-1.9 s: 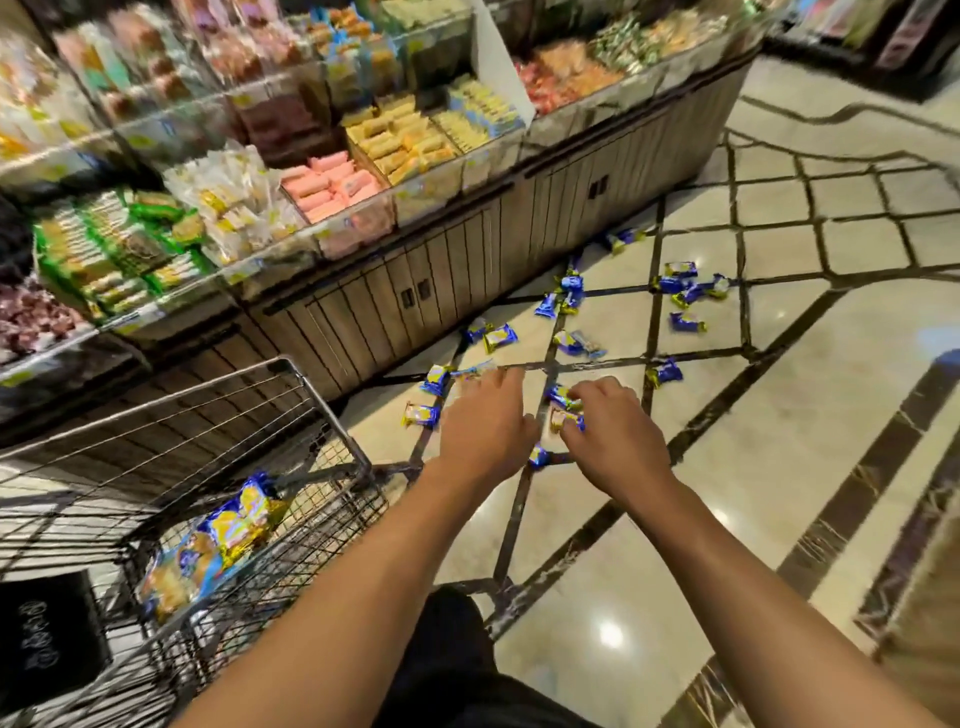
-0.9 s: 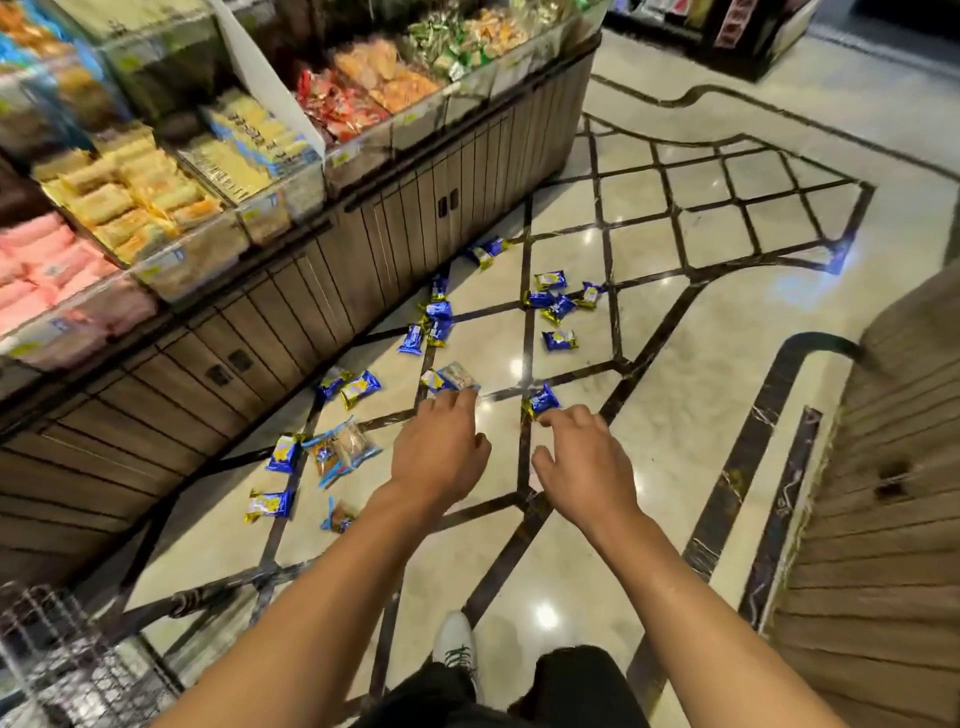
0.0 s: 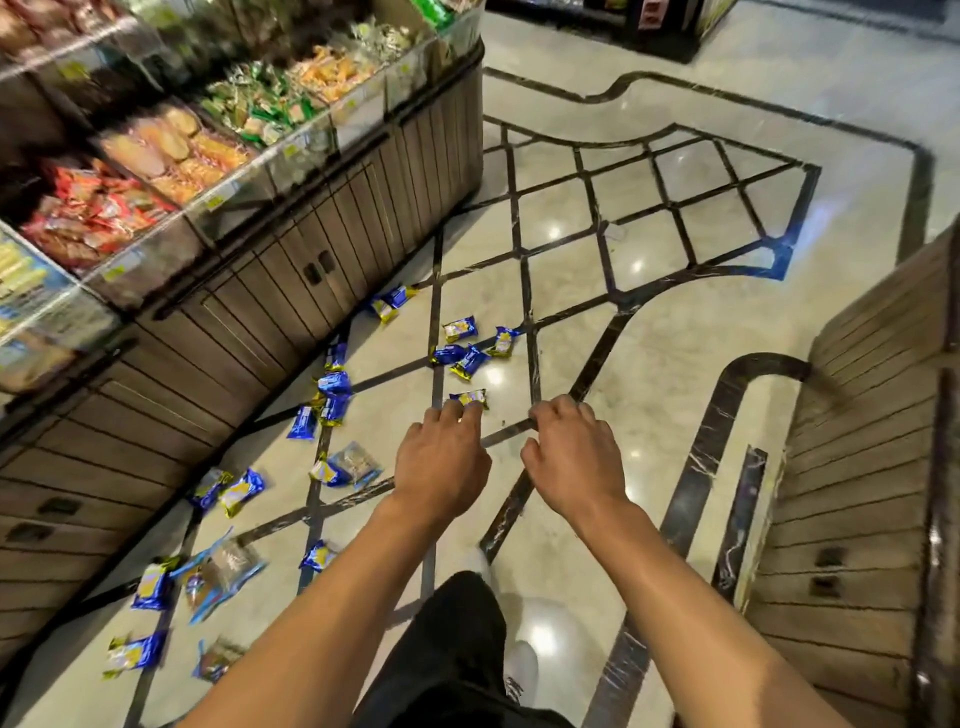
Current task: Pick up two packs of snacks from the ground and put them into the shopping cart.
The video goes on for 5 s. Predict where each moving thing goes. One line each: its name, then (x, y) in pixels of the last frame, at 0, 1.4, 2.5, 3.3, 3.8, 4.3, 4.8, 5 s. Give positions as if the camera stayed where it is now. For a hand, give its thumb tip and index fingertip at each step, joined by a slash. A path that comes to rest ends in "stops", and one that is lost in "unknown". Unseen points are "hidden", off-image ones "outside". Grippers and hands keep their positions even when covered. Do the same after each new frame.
left hand: (481, 440)/(476, 395) (581, 161)/(567, 152) (467, 128)/(444, 135) (500, 145)/(485, 161) (491, 181)/(481, 197) (488, 251)/(479, 267) (491, 321)/(486, 335) (492, 335)/(490, 350)
right hand: (533, 433)/(535, 406) (604, 147)/(598, 146) (463, 97)/(450, 102) (471, 128)/(460, 138) (459, 165)/(446, 176) (459, 240)/(448, 250) (463, 307)/(454, 315) (461, 322)/(449, 329)

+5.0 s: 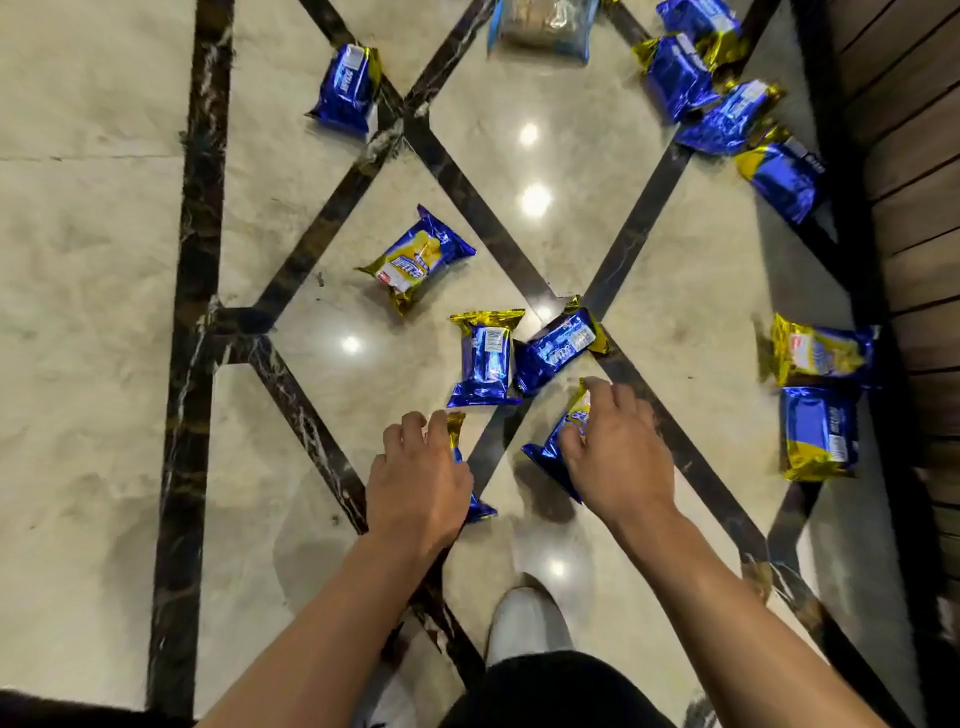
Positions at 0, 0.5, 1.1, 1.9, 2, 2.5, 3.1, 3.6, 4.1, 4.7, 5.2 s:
blue and yellow snack pack: (461, 473) (450, 467) (450, 451) hidden hidden hidden hidden hidden hidden hidden hidden
left hand: (460, 450)/(436, 401) (479, 472)/(426, 422) (478, 463)/(437, 404) unknown
right hand: (575, 419)/(592, 375) (547, 431)/(610, 392) (546, 436)/(595, 392) unknown

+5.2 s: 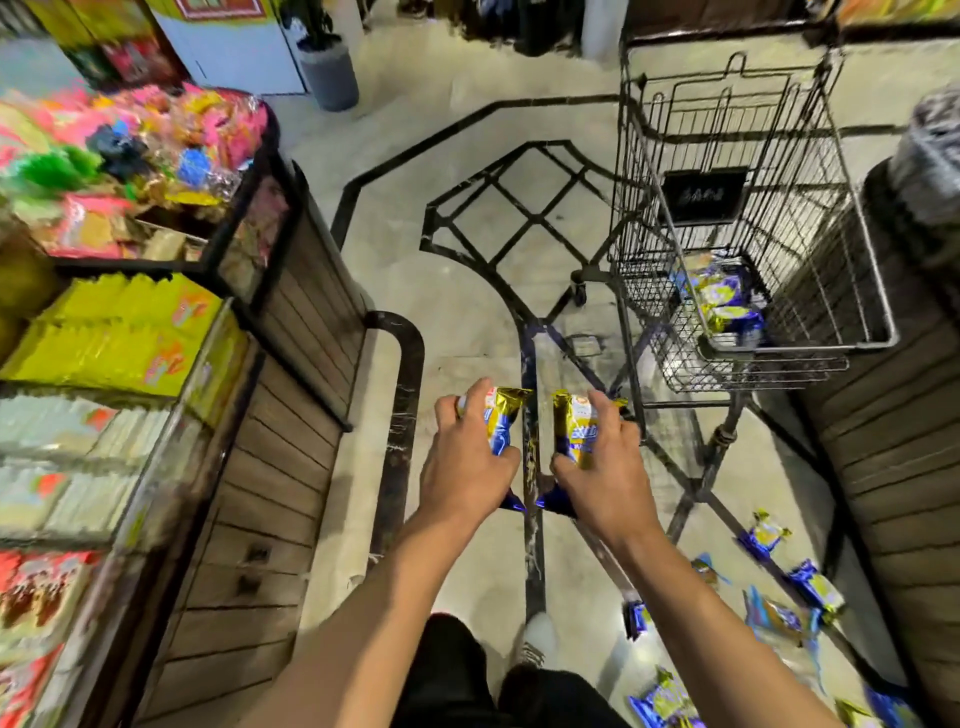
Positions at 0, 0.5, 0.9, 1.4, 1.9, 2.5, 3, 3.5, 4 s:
blue and yellow snack pack: (499, 432) (574, 321) (608, 245) (709, 202) (779, 219) (770, 294) (753, 339) stops
blue and yellow snack pack: (574, 440) (632, 329) (659, 253) (748, 216) (815, 237) (789, 324) (764, 363) stops
left hand: (509, 449)/(489, 377) (585, 322)/(577, 265) (615, 244)/(621, 200) (715, 202)/(731, 162) (784, 217)/(807, 186) (776, 296)/(804, 274) (763, 341)/(785, 326) (761, 344)/(783, 331) (777, 304)/(802, 306)
right hand: (558, 457)/(592, 386) (619, 331)/(654, 287) (643, 255)/(689, 224) (729, 213)/(780, 193) (794, 230)/(851, 221) (776, 311)/(824, 319) (755, 350)/(795, 360) (765, 351)/(796, 364) (803, 301)/(817, 313)

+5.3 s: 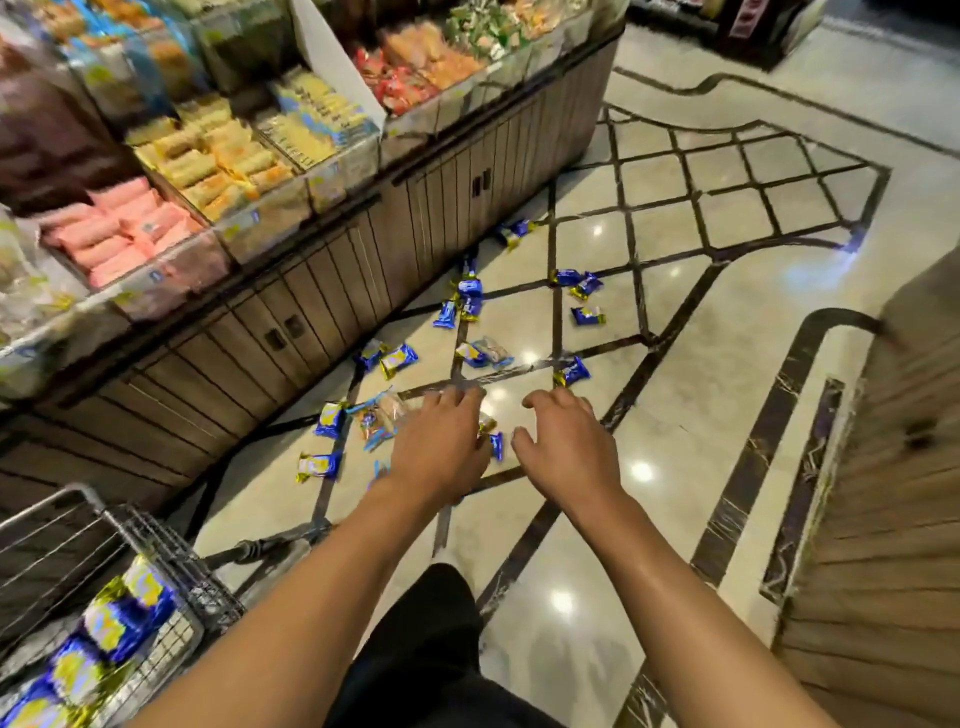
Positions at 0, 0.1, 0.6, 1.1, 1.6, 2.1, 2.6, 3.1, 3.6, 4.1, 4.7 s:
left hand: (491, 427)/(483, 383) (513, 401)/(506, 365) (582, 284)/(576, 261) (677, 228)/(673, 209) (756, 172)/(747, 159) (740, 126)/(729, 121) (722, 82)/(707, 77) (707, 62)/(687, 61) (656, 76)/(637, 78) (648, 93)/(632, 101) (646, 132)/(636, 142)
right hand: (524, 415)/(531, 391) (546, 394)/(552, 373) (612, 282)/(616, 273) (719, 222)/(717, 220) (801, 173)/(794, 172) (786, 115)/(777, 115) (753, 75)/(746, 78) (720, 42)/(708, 45) (669, 52)/(654, 55) (637, 77)/(624, 84) (622, 123)/(612, 132)

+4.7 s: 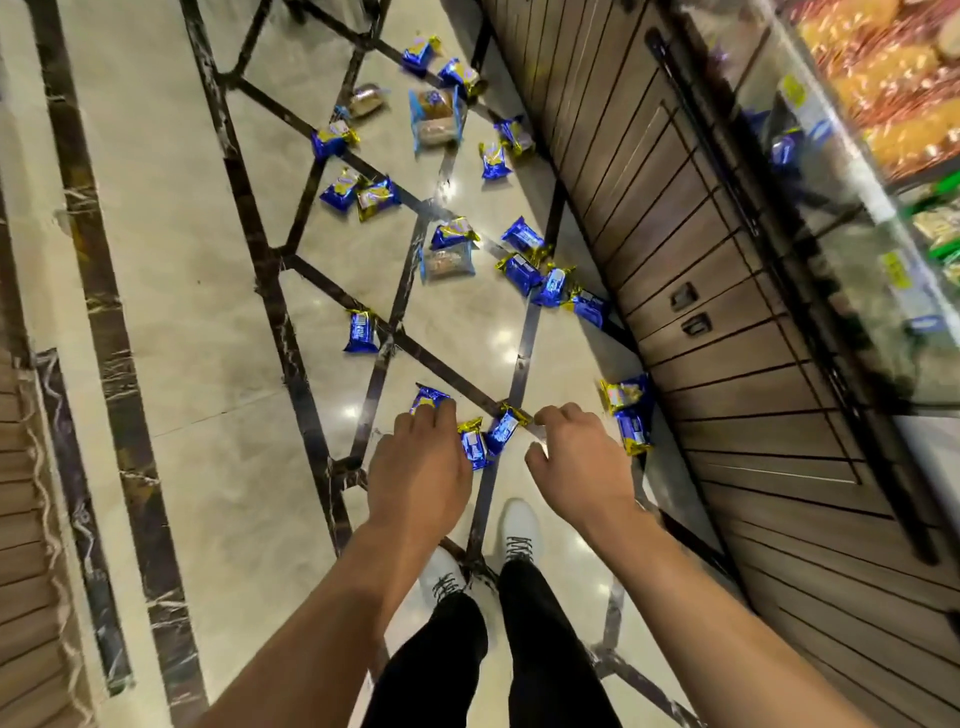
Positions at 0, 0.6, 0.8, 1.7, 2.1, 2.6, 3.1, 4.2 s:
blue and yellow snack pack: (473, 443) (473, 443) (473, 443) (475, 444) (460, 427) (391, 411) (122, 465) outside
blue and yellow snack pack: (506, 428) (506, 428) (506, 428) (499, 430) (498, 418) (445, 396) (212, 428) outside
left hand: (459, 449)/(448, 405) (472, 454)/(465, 428) (474, 445)/(459, 424) (482, 452)/(472, 429) (468, 434)/(456, 407) (404, 418)/(376, 363) (121, 464)/(35, 389) outside
right hand: (539, 439)/(539, 415) (510, 443)/(517, 427) (511, 434)/(521, 421) (492, 434)/(507, 410) (493, 426)/(505, 391) (442, 415)/(441, 355) (189, 441)/(194, 335) outside

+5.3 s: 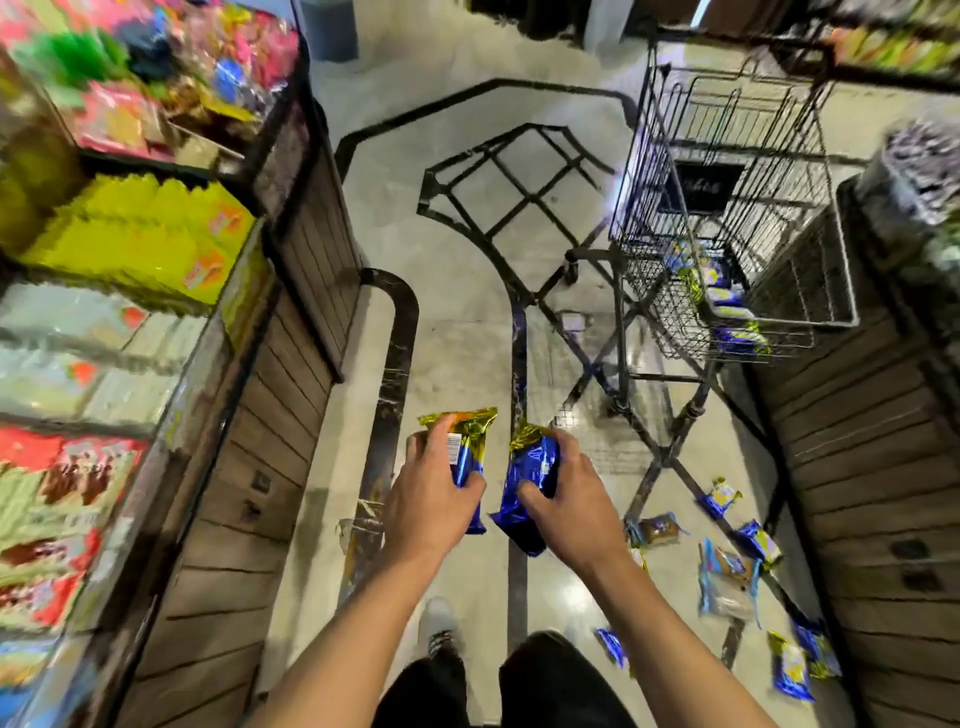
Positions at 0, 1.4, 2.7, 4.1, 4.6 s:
blue and yellow snack pack: (462, 462) (563, 125) (750, 122) (701, 243) (708, 238)
blue and yellow snack pack: (530, 480) (588, 141) (764, 150) (715, 253) (716, 254)
left hand: (478, 457)/(456, 401) (570, 128)/(570, 99) (751, 129)/(769, 110) (702, 247)/(711, 237) (716, 241)/(718, 232)
right hand: (522, 474)/(547, 420) (586, 128)/(613, 128) (762, 140)/(789, 150) (712, 249)/(737, 262) (716, 247)/(742, 264)

